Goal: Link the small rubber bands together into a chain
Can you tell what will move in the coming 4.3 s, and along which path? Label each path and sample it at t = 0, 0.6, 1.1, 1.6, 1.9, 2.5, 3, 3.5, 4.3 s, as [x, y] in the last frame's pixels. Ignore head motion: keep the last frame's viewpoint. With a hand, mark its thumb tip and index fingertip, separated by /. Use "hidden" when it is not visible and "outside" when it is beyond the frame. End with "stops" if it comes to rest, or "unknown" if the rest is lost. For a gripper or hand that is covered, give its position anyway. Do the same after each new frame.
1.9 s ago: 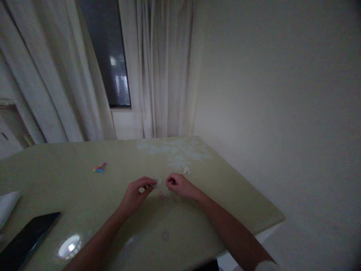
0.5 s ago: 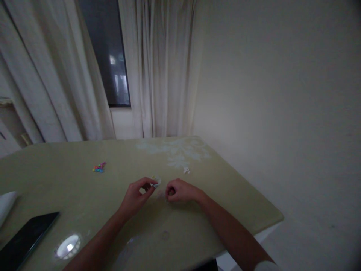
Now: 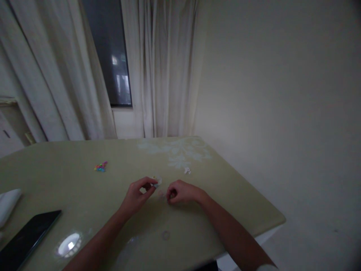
bunch of pale blue rubber bands: [156, 186] [158, 188] [160, 188] [147, 178] [146, 176] [147, 178] [147, 180] [147, 180] hidden
left hand: [154, 186]/[156, 184] [156, 188]/[159, 186] [160, 188]/[162, 186] [147, 177]/[149, 178] [144, 176]/[147, 178] [144, 174]/[148, 178] [164, 189]/[169, 190] [164, 186]/[168, 181] [159, 181]/[159, 180]
right hand: [171, 203]/[167, 202] [163, 187]/[165, 188] [160, 187]/[162, 189] [164, 175]/[164, 179] [164, 175]/[164, 178] [166, 178]/[165, 180] [176, 193]/[174, 194] [171, 184]/[173, 185] [169, 207]/[168, 207]

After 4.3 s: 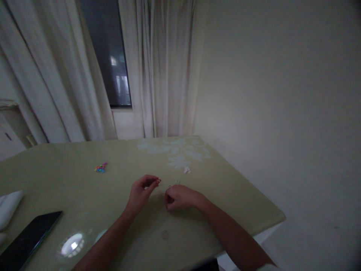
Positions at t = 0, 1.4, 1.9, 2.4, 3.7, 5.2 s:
bunch of white rubber bands: [160, 181] [160, 183] [161, 183] [165, 186] [160, 183] [161, 183]
left hand: [159, 181]/[158, 180] [160, 182]/[162, 179] [161, 183]/[162, 182] [164, 187]/[167, 186] [160, 183]/[159, 184] [162, 183]/[161, 183]
right hand: [170, 207]/[169, 206] [171, 186]/[169, 185] [174, 203]/[172, 203] [164, 187]/[166, 189] [172, 185]/[171, 184] [163, 184]/[164, 181]

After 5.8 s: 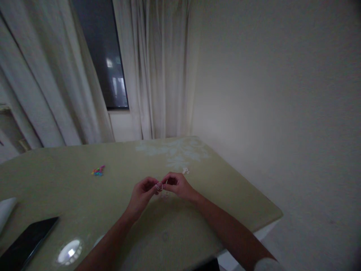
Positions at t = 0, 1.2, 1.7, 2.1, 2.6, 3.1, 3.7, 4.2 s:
right hand: [161, 187]/[162, 184] [161, 183]/[162, 184] [167, 190]/[166, 189] [167, 192]/[167, 192] [167, 192]/[167, 191] [163, 184]/[164, 183] [160, 185]/[161, 184] [162, 184]/[163, 181]

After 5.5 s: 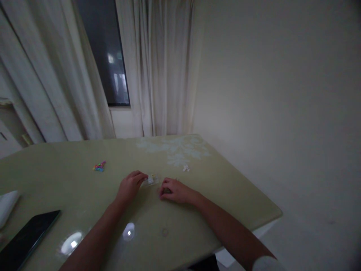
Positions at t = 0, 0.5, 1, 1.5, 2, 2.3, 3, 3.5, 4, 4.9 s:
bunch of pink rubber bands: hidden [161, 195] [162, 195] [161, 185] [162, 180] [161, 180] [160, 179] [155, 176] [156, 178] [155, 181]
single pinkish rubber band: [165, 232] [165, 232] [165, 232] [165, 232] [165, 232] [165, 232] [165, 232] [165, 232] [165, 230] [161, 191]
left hand: [145, 177]/[148, 179] [146, 184]/[153, 183] [144, 184]/[151, 184] [154, 182]/[159, 176] [160, 182]/[160, 183] [161, 183]/[161, 181] [160, 181]/[162, 179] [155, 177]/[151, 178] [154, 177]/[155, 174] [157, 180]/[155, 180]
right hand: [160, 199]/[160, 197] [161, 199]/[160, 197] [162, 199]/[161, 197] [160, 185]/[162, 185] [160, 179]/[162, 181] [161, 177]/[163, 180] [161, 178]/[162, 181] [160, 193]/[159, 190] [166, 229]/[165, 225] [162, 196]/[163, 194]

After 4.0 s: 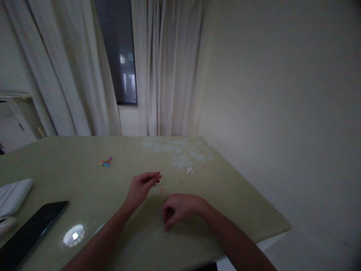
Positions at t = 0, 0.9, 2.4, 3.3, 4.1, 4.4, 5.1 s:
single pinkish rubber band: [166, 232] [164, 192] hidden hidden hidden hidden hidden
left hand: [158, 177]/[159, 174] [161, 180]/[159, 180] [161, 179]/[160, 178] [164, 182]/[164, 177] [159, 177]/[161, 174] [162, 178]/[162, 178] [158, 175]/[157, 174]
right hand: [167, 231]/[166, 226] [165, 197]/[165, 195] [168, 194]/[167, 191] [166, 180]/[168, 183] [163, 194]/[162, 191] stops

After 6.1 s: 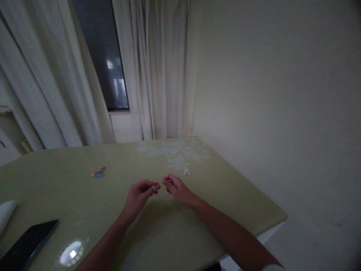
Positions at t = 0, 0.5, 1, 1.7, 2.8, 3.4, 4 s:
bunch of pink rubber bands: [155, 187] [159, 187] [141, 178] [139, 177] [158, 189] stops
left hand: [159, 186]/[158, 186] [160, 187]/[159, 187] [143, 178]/[141, 177] [142, 176]/[139, 175] [162, 187]/[159, 188] [162, 187]/[161, 186] [161, 184]/[159, 183]
right hand: [162, 180]/[165, 185] [159, 184]/[162, 187] [149, 217]/[146, 210] [156, 202]/[154, 199] [158, 191]/[159, 188] stops

